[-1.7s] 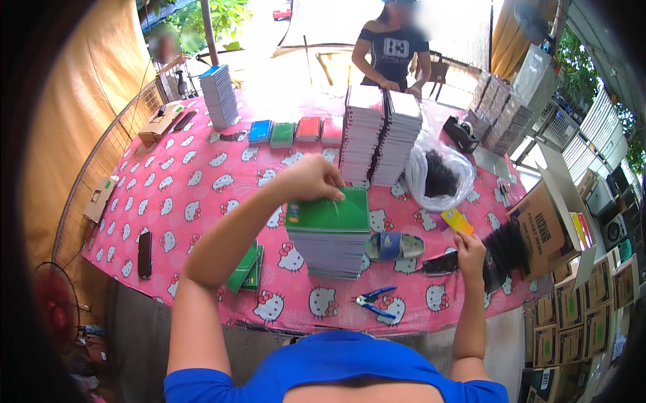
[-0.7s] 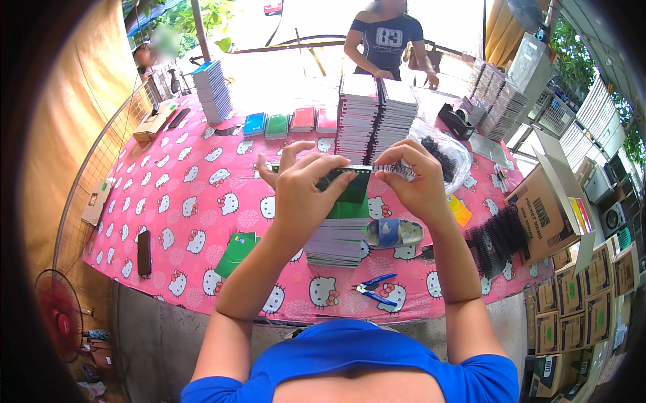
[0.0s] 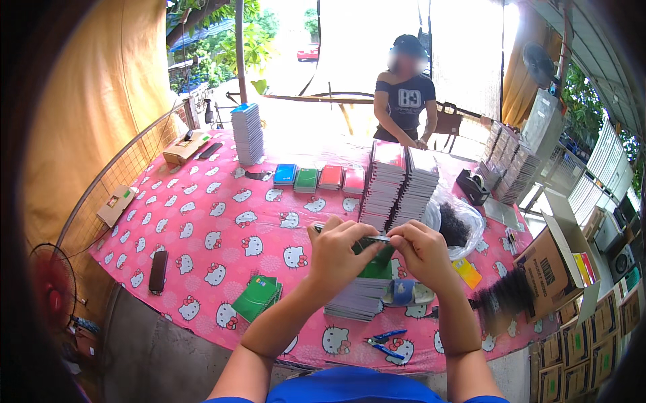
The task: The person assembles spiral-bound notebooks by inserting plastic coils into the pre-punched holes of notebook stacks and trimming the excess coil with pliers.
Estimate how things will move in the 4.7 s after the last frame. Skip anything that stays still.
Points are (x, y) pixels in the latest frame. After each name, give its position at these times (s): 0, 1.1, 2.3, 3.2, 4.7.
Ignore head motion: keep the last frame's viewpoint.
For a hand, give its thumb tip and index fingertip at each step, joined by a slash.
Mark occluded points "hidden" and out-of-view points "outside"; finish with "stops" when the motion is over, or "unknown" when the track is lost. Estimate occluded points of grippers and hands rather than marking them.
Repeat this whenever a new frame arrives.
green notebook: (361, 250) (373, 246) (370, 244) (371, 253) (297, 255)
blue and gray slipper: (408, 293) (420, 267) (400, 196) (410, 294) (410, 294)
black spiral coil: (394, 240) (428, 241) (383, 230) (392, 261) hidden
left hand: (378, 244)/(372, 234) (378, 241)/(366, 225) (338, 231)/(333, 210) (382, 285)/(379, 276) (246, 305)/(229, 300)
right hand: (388, 243)/(396, 233) (418, 278)/(426, 258) (399, 217)/(390, 199) (389, 351)/(397, 333) (460, 311)/(470, 313)

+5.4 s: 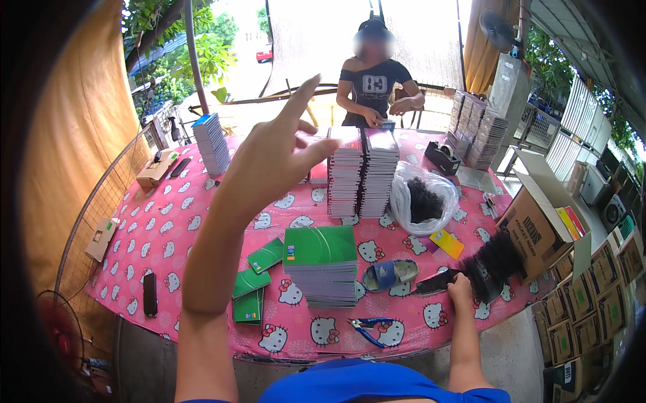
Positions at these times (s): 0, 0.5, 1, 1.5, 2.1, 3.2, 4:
green notebook: (265, 255) (265, 255) (271, 256) (251, 278) (228, 268) (233, 296) (233, 296)
black spiral coil: hidden hidden hidden hidden (442, 160) (393, 146) (389, 215)
left hand: (334, 146)/(308, 84) (281, 168)/(266, 137) (274, 263)/(258, 243) (247, 286)/(241, 272) (227, 275)/(219, 259) (234, 259)/(218, 243) (326, 234)/(324, 220)
right hand: (449, 283)/(455, 278) (458, 279)/(462, 274) (463, 273)/(465, 266) (467, 274)/(470, 268) (448, 172)/(448, 162) (397, 155)/(388, 138) (379, 223)/(378, 214)

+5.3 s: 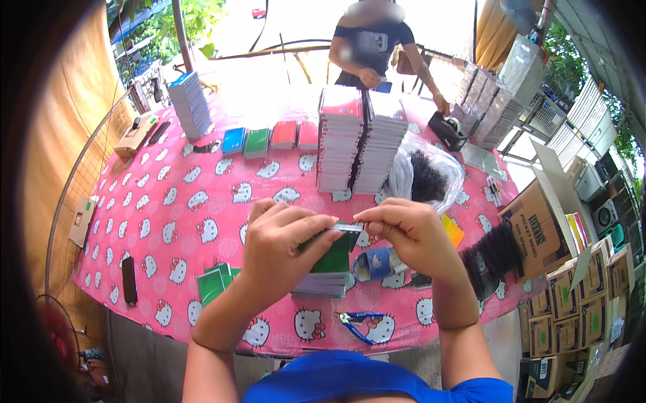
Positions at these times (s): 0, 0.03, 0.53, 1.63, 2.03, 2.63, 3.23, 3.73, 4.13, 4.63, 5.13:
green notebook: (325, 247) (323, 246) (321, 240) (318, 240) (316, 241) (311, 235) (326, 233) (330, 240) (321, 239) (324, 238) (270, 232)
blue and gray slipper: (381, 264) (381, 264) (381, 264) (381, 264) (381, 264) (381, 264) (380, 256) (411, 196) (387, 187) (328, 182) (387, 257)
black spiral coil: (378, 228) (377, 226) (367, 227) (359, 225) (355, 225) (353, 222) (373, 224) (374, 235) (354, 228) (328, 219) (300, 215)
left hand: (335, 233)/(329, 223) (334, 232)/(329, 223) (329, 233)/(325, 220) (334, 231)/(328, 219) (332, 232)/(329, 214) (330, 229)/(322, 208) (322, 227)/(314, 201) (329, 236)/(316, 221) (312, 227)/(294, 190) (280, 222)/(274, 199) (300, 265)/(284, 264)
right hand: (368, 230)/(361, 218) (368, 229)/(360, 218) (352, 230)/(360, 216) (351, 227)/(355, 219) (355, 222)/(358, 217) (351, 222)/(352, 215) (392, 266)/(397, 245) (394, 210)/(389, 188) (380, 207)/(374, 180) (362, 192)/(361, 171) (372, 298)/(378, 274)

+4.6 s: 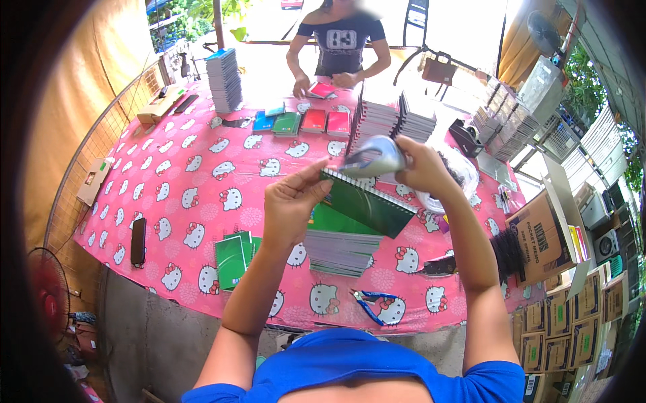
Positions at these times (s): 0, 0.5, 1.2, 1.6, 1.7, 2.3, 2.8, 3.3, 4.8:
green notebook: (367, 205) (336, 181) (350, 215) (241, 221) (215, 248) (239, 258) stops
green notebook: (335, 221) (335, 221) (335, 221) (335, 221) (335, 221) (361, 208) (348, 202) (367, 203) (364, 202)
blue and gray slipper: (373, 158) (405, 242) stops
blue-handled pliers: (372, 302) (372, 302) (378, 272) (367, 294) (364, 309) stops
black spiral coil: (371, 189) (368, 168) (371, 224) (249, 240) (217, 243) hidden hidden hidden hidden
black spiral coil: hidden hidden hidden hidden hidden hidden hidden (467, 262) (407, 199)
left hand: (327, 186)/(324, 165) (354, 217)/(345, 211) (356, 247)/(352, 242) (231, 229)/(218, 214) (201, 223)/(198, 204) (269, 216)/(256, 184) (354, 196)/(355, 167) (371, 196)/(368, 183) (376, 200)/(369, 185)
right hand: (398, 175)/(399, 155) (386, 282)/(396, 259) (376, 283)/(380, 258) (362, 303)/(366, 287) (366, 306)/(372, 290) (385, 210)/(395, 193) (357, 212)/(376, 191) (455, 262)/(464, 259) (396, 200)/(403, 191)

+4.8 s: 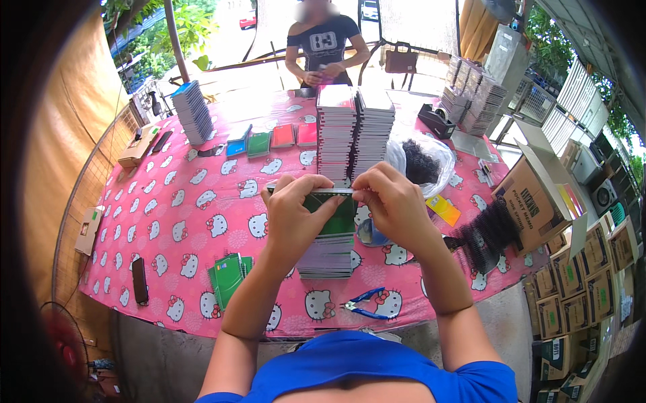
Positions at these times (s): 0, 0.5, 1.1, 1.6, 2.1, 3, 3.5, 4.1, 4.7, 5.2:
green notebook: (321, 204) (320, 206) (345, 206) (350, 201) (334, 209) (319, 203) (316, 208) (308, 227) (243, 246) (235, 283)
blue and gray slipper: (373, 234) (373, 234) (373, 234) (379, 230) (368, 171) (338, 149) (392, 224) (387, 240) stops
blue-handled pliers: (363, 304) (363, 304) (363, 304) (363, 304) (363, 304) (363, 304) (363, 304) (371, 278) (350, 293) (362, 305)
black spiral coil: (365, 192) (351, 199) (366, 191) (376, 197) (380, 201) (334, 183) (334, 181) (335, 221) (219, 240) hidden
left hand: (337, 200)/(328, 187) (338, 202)/(323, 191) (322, 202)/(314, 188) (326, 200)/(312, 180) (337, 206)/(320, 189) (300, 194)/(285, 170) (305, 190)/(295, 177) (334, 248)/(324, 245) (220, 261)/(216, 270) (232, 241)/(221, 232)
right hand: (354, 196)/(361, 185) (346, 198)/(354, 191) (385, 177)/(387, 175) (392, 244)/(396, 230) (388, 180)/(382, 154) (362, 164)/(351, 141) (401, 237)/(404, 219) (360, 291)/(373, 262) (344, 303)/(349, 289) (461, 251)/(468, 248)

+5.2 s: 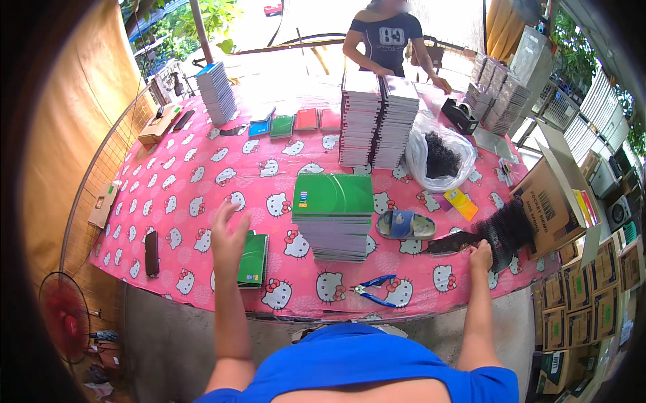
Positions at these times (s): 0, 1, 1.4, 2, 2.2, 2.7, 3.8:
green notebook: (332, 194) (343, 191) (346, 194) (345, 197) (341, 196) (332, 188) (340, 193)
blue and gray slipper: (406, 225) (406, 225) (406, 225) (406, 225) (406, 225) (406, 225) (378, 146)
black spiral coil: (478, 247) (405, 183) (399, 184) (383, 188) (372, 187) (390, 182) hidden
left hand: (247, 218)/(236, 208) (347, 183)/(342, 177) (348, 183)/(343, 175) (345, 189)/(342, 178) (340, 190)/(337, 177) (322, 185)/(320, 170) (342, 176)/(332, 160)
right hand: (473, 246)/(480, 243) (401, 186)/(398, 172) (390, 184)/(381, 175) (365, 190)/(375, 181) (360, 187)/(373, 181) (417, 176)/(423, 174) (391, 174)/(385, 150)

